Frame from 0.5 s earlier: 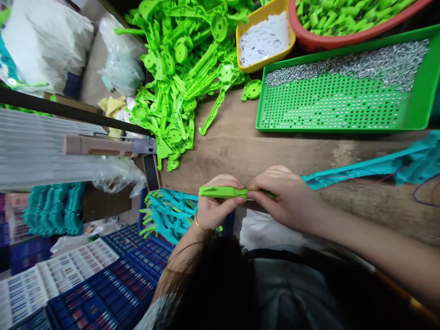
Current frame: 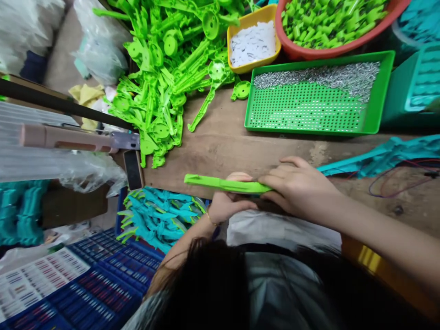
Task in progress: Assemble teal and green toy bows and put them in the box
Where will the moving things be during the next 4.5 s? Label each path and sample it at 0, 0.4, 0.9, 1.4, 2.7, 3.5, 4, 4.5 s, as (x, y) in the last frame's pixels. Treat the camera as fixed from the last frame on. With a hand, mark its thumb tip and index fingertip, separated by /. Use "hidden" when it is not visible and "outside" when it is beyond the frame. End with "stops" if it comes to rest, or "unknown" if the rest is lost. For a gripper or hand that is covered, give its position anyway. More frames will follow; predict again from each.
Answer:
green bow limb with translucent blade: (229, 185) (226, 181) (228, 167) (219, 165) stops
teal toy bow body: (388, 156) (388, 156) (388, 156) (306, 171) (319, 172) (318, 176) (318, 174) (311, 195)
left hand: (257, 206)/(249, 180) (265, 196)/(253, 180) (255, 195)/(247, 192) (225, 184)/(214, 185) (269, 173)/(272, 173) (299, 188)/(303, 180) (297, 188)/(302, 179) (290, 200)/(298, 194)
right hand: (265, 191)/(267, 188) (262, 187)/(261, 185) (280, 191)/(270, 163) outside/(425, 168) (283, 170)/(282, 173) outside (367, 209)/(351, 204) outside

